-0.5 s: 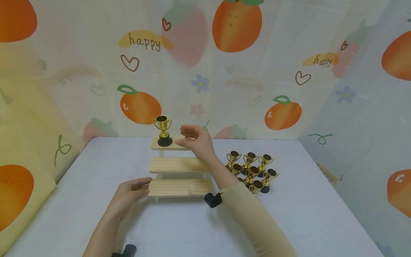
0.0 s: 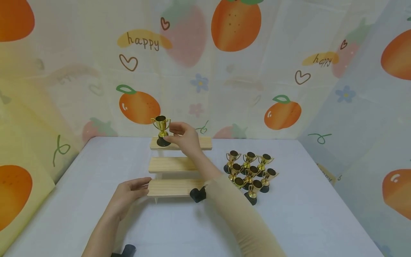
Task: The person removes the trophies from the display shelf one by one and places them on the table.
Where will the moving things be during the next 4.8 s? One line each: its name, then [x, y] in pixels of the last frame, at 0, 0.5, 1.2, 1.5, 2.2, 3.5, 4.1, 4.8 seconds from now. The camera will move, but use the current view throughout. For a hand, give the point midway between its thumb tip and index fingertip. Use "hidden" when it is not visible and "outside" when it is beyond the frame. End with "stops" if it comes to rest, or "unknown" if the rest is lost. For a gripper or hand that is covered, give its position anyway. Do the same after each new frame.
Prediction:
small gold trophy with black base: [162, 131] [162, 131] [161, 131] [162, 131] [170, 130] [226, 142] [267, 153] [285, 176]
right hand: [163, 131] [159, 132] [159, 134] [159, 134] [167, 134] [221, 147] [261, 159] [277, 180]

